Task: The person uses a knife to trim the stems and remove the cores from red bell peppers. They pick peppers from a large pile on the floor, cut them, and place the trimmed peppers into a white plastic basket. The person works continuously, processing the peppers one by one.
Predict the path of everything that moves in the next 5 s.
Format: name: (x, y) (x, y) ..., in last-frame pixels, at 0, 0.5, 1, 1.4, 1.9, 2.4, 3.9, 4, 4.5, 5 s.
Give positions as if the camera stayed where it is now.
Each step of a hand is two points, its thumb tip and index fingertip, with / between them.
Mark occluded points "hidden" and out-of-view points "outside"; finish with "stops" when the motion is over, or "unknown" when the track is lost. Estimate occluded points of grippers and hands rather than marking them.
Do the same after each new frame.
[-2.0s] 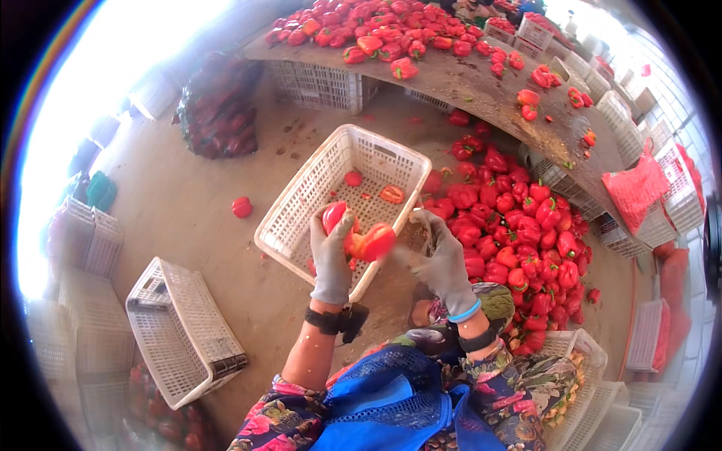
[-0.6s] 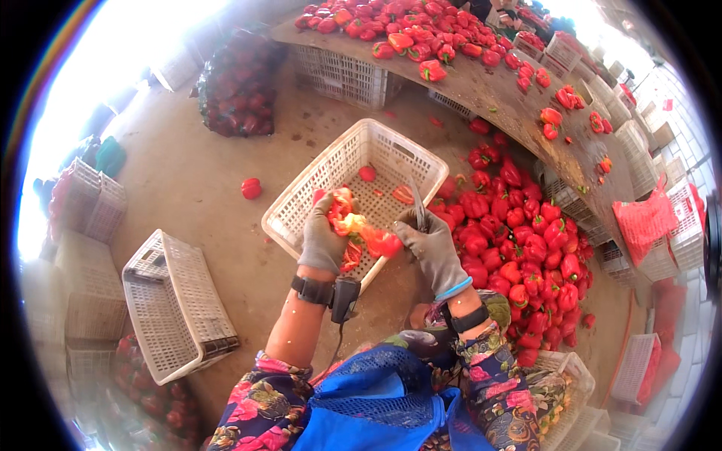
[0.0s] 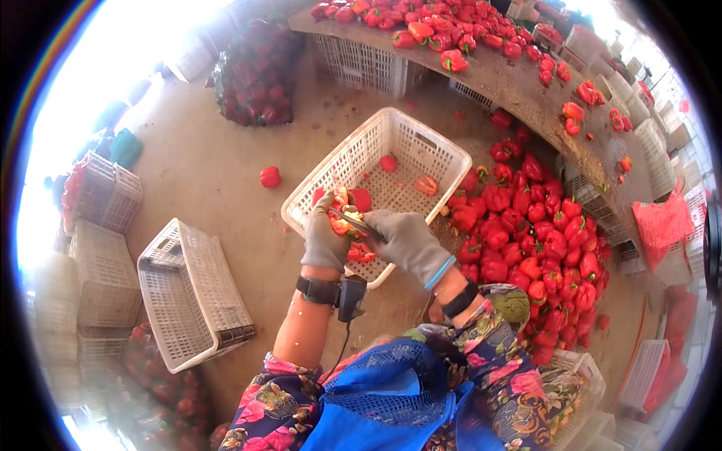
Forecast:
small knife: (357, 223) (369, 213) (371, 212) (396, 227) (424, 201) (607, 314) (499, 228) (493, 228) (511, 227) (556, 236)
red bell pepper: (342, 213) (350, 206) (346, 209) (377, 218) (354, 203) hidden hidden hidden hidden hidden
red bell pepper: hidden hidden hidden hidden hidden hidden (494, 223) (482, 225) (479, 229) (460, 226)
left hand: (330, 192)/(340, 191) (335, 185)/(351, 185) (328, 193)/(345, 187) (375, 205)/(382, 205) (334, 191)/(342, 186) (429, 251)/(425, 245) (489, 233)/(500, 210) (482, 237)/(490, 209) (475, 250)/(481, 214) (442, 199)/(464, 208)
right hand: (368, 239)/(364, 218) (355, 220)/(360, 204) (369, 221)/(369, 191) (390, 244)/(391, 219) (414, 215)/(407, 222) (594, 316)/(604, 308) (492, 236)/(502, 233) (488, 234)/(493, 231) (490, 241)/(494, 238) (536, 251)/(538, 241)

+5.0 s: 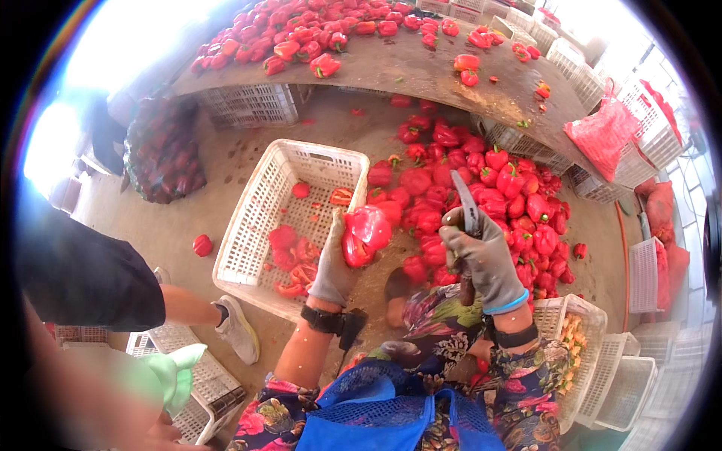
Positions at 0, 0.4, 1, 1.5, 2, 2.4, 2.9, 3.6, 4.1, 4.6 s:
small knife: (467, 205) (373, 226) (369, 180) (370, 217) (370, 264) (414, 224) (385, 223) (353, 244) (348, 244) (312, 247)
red bell pepper: (365, 233) (368, 252) (292, 232) (322, 250) (372, 280) (381, 266) (358, 246) (343, 260) (331, 266) (299, 276)
left hand: (336, 216)/(366, 213) (339, 233)/(370, 228) (273, 232)/(284, 224) (326, 260)/(307, 234) (388, 290)/(381, 258) (334, 270)/(325, 254) (356, 252)/(352, 237) (348, 263)/(346, 257) (316, 262)/(325, 255) (285, 264)/(295, 255)
right hand: (449, 231)/(448, 219) (373, 247)/(376, 215) (343, 191)/(346, 188) (581, 265)/(586, 259) (392, 279)/(387, 256) (392, 265)/(380, 250) (366, 244)/(363, 246) (348, 271)/(354, 244) (334, 265)/(337, 257) (300, 264)/(303, 254)

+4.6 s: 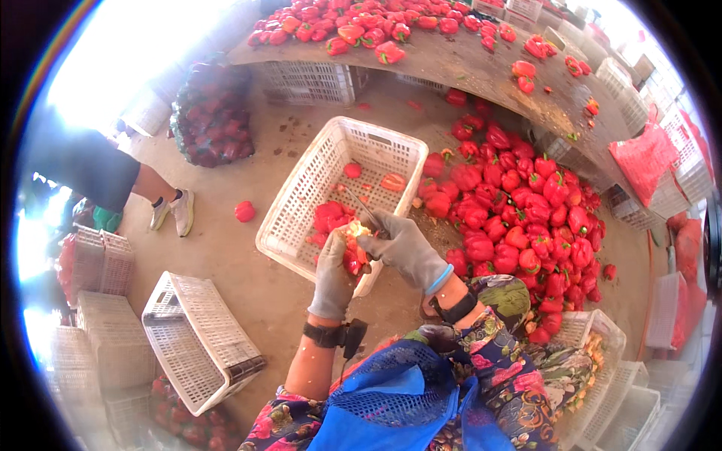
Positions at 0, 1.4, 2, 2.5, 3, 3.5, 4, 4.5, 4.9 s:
small knife: (371, 219) (477, 254) hidden hidden (469, 204) (460, 210) (455, 217) (449, 169) (396, 222)
red bell pepper: hidden (452, 253) (477, 207) (415, 249) (431, 213) (426, 231) (422, 233) (410, 184) hidden
left hand: (342, 232)/(353, 224) (449, 267)/(450, 238) (482, 256)/(455, 172) (374, 215)/(394, 217) (348, 211)/(321, 181) (412, 238)/(410, 216) (396, 229)/(393, 221) (299, 245)/(311, 231) (394, 229)/(405, 226)
right hand: (359, 233)/(360, 225) (474, 256)/(476, 260) (478, 231)/(482, 186) (422, 253)/(434, 215) (465, 201)/(428, 214) (433, 224)/(430, 210) (423, 233)/(431, 215) (424, 178)/(421, 180) (398, 234)/(397, 216)

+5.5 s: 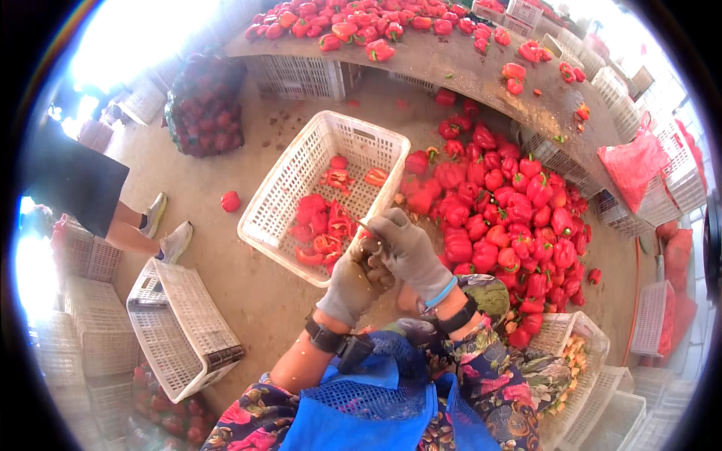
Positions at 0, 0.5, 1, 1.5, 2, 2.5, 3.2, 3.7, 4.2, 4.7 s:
small knife: (370, 233) (454, 172) (582, 259) (516, 282) (482, 244) (467, 180) (410, 198) (322, 224) (379, 227) (407, 218)
large red bell pepper: hidden hidden hidden (452, 242) (464, 192) (442, 194) (326, 209) (326, 240) (368, 266) (380, 244)
left hand: (363, 238)/(372, 241) (351, 245)/(360, 245) (475, 224)/(478, 204) (457, 269)/(458, 244) (458, 186)/(461, 182) (458, 214)/(443, 174) (288, 199)/(334, 191) (329, 248)/(338, 211) (375, 270)/(384, 237) (388, 242)/(393, 208)
right hand: (373, 243)/(371, 229) (445, 180)/(441, 181) (570, 266)/(574, 259) (513, 289)/(510, 300) (486, 251)/(481, 254) (438, 222)/(451, 190) (387, 232)/(392, 223) (338, 245)/(326, 207) (382, 273)/(377, 238) (392, 266)/(382, 223)

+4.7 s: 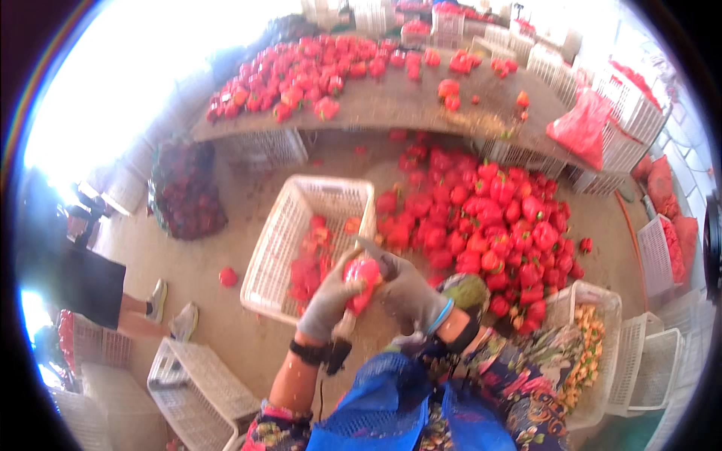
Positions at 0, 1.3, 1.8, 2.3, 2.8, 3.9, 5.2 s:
small knife: (375, 253) (415, 243) (398, 248) (555, 233) (506, 287) (482, 314) (384, 259)
large red bell pepper: (361, 281) (387, 266) (380, 270) hidden hidden hidden hidden
red bell pepper: (468, 265) (468, 265) (468, 265) (468, 265) (464, 265) (474, 295) (346, 236)
left hand: (365, 276)/(365, 249) (373, 270)/(373, 263) (379, 273)/(378, 266) (316, 278)/(313, 278) (463, 279)/(458, 255) (463, 308)/(462, 281) (326, 238)/(344, 230)
right hand: (373, 295)/(356, 262) (388, 265)/(386, 258) (389, 264)/(379, 264) (539, 248)/(543, 239) (503, 292)/(504, 288) (470, 319)/(466, 320) (383, 292)/(390, 289)

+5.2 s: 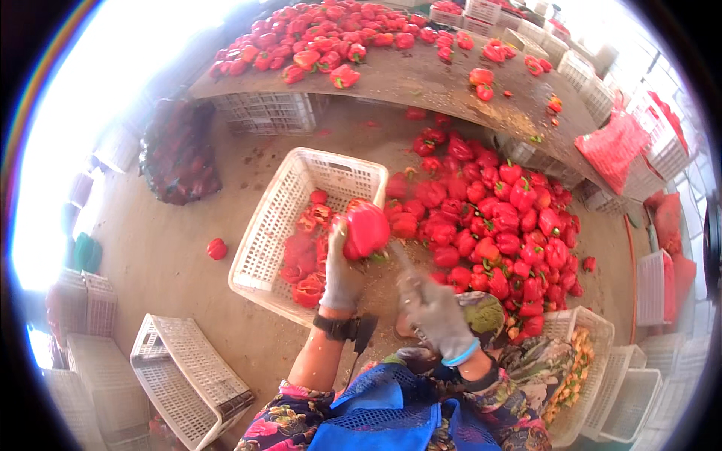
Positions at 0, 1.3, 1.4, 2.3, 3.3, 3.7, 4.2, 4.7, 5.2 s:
small knife: (402, 258) (376, 211) (350, 249) (448, 212) (436, 245) (445, 249) (456, 254) (427, 216) (399, 266)
red bell pepper: (365, 230) (271, 271) (272, 274) (322, 259) hidden hidden hidden hidden hidden
orange-red bell pepper: hidden hidden hidden hidden (419, 246) (418, 273) (422, 249) (426, 207) (384, 268)
left hand: (339, 225)/(360, 216) (262, 264)/(294, 245) (265, 264)/(298, 247) (302, 254)/(313, 249) (404, 245)/(390, 238) (422, 271)/(411, 265) (416, 242)/(422, 247) (411, 225)/(429, 225) (364, 245)/(387, 234)
right hand: (395, 297)/(402, 291) (354, 221)/(365, 204) (328, 250)/(339, 206) (427, 230)/(424, 226) (433, 251)/(427, 258) (428, 278)/(433, 263) (444, 267)/(446, 264) (421, 234)/(421, 215) (390, 288)/(377, 258)

